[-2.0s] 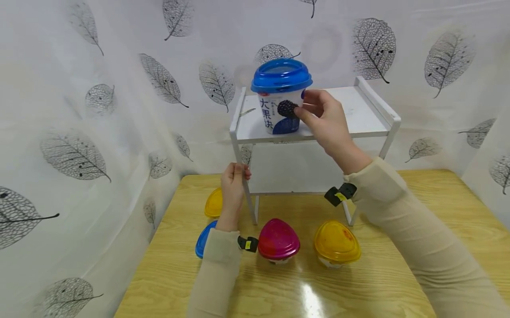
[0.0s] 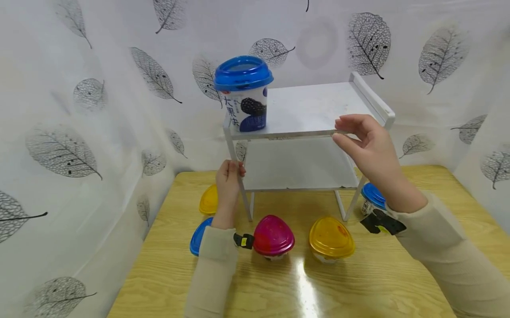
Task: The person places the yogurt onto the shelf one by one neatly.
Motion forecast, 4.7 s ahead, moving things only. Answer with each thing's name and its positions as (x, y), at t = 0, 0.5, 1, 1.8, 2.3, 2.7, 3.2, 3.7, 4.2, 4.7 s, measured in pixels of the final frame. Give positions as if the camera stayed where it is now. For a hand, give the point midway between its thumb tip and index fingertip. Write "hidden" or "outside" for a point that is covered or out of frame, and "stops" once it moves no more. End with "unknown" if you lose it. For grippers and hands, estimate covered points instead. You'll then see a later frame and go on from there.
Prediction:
right hand: (337, 128) (343, 158) (344, 191) (349, 214) (358, 215) (372, 217) (394, 218) (388, 206) (382, 197) (381, 197)

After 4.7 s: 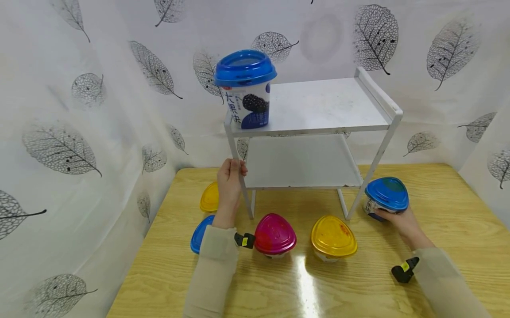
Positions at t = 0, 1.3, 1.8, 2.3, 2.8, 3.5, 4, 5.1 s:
blue-lidded blackberry yogurt cup: (386, 200) (397, 203) (399, 210) (393, 208) (386, 207) (372, 190) (361, 175) (347, 113)
right hand: (384, 197) (394, 203) (394, 211) unknown

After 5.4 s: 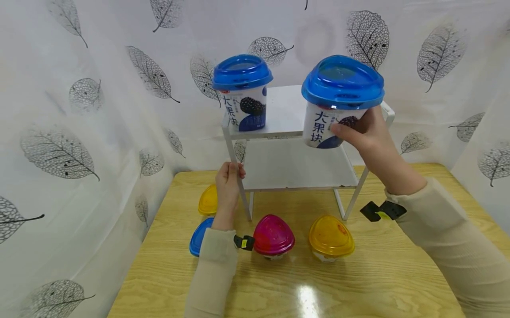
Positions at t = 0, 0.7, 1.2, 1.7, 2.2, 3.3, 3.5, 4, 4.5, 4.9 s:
blue-lidded blackberry yogurt cup: (339, 102) (323, 87) (313, 89) (309, 89) (305, 88) stops
right hand: (337, 105) (325, 86) (319, 90) (315, 92) (312, 91) (326, 176) (325, 192) (326, 214) (322, 227) (321, 229)

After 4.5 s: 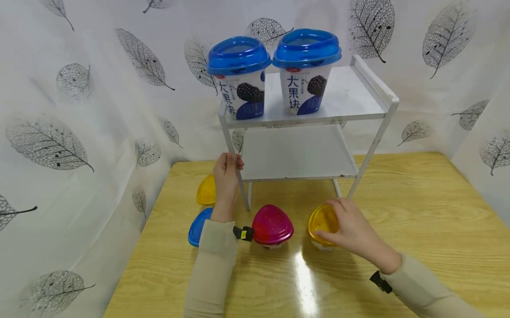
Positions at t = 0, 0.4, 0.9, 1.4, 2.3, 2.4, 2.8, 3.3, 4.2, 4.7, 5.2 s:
right hand: (321, 218) (320, 220) (325, 217) (326, 221) (330, 219) (329, 219) (330, 221) (340, 218) (342, 237) (334, 238) (332, 237)

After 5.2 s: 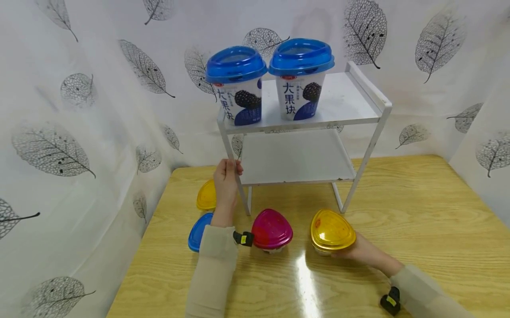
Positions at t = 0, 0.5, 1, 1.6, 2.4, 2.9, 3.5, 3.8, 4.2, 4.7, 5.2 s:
yellow-lidded mango yogurt cup: (332, 232) (333, 222) (347, 183) (381, 121) (381, 69) (373, 75) (369, 75) stops
left hand: (233, 161) (233, 161) (233, 161) (233, 161) (234, 162) (234, 162) (233, 162) (234, 162) (234, 162) (234, 161) (238, 182)
right hand: (331, 240) (331, 232) (340, 200) (362, 144) (369, 87) (367, 88) (365, 85) (371, 84) (384, 112) (365, 133) (370, 131)

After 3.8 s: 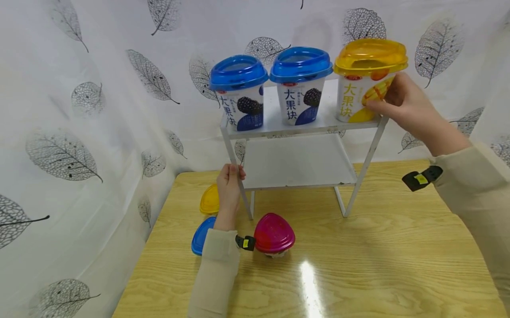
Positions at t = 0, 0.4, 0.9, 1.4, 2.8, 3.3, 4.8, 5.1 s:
left hand: (236, 166) (237, 166) (237, 166) (241, 186) (275, 225) (277, 227) (269, 236) (276, 237)
right hand: (370, 89) (384, 116) (365, 137) (370, 135) stops

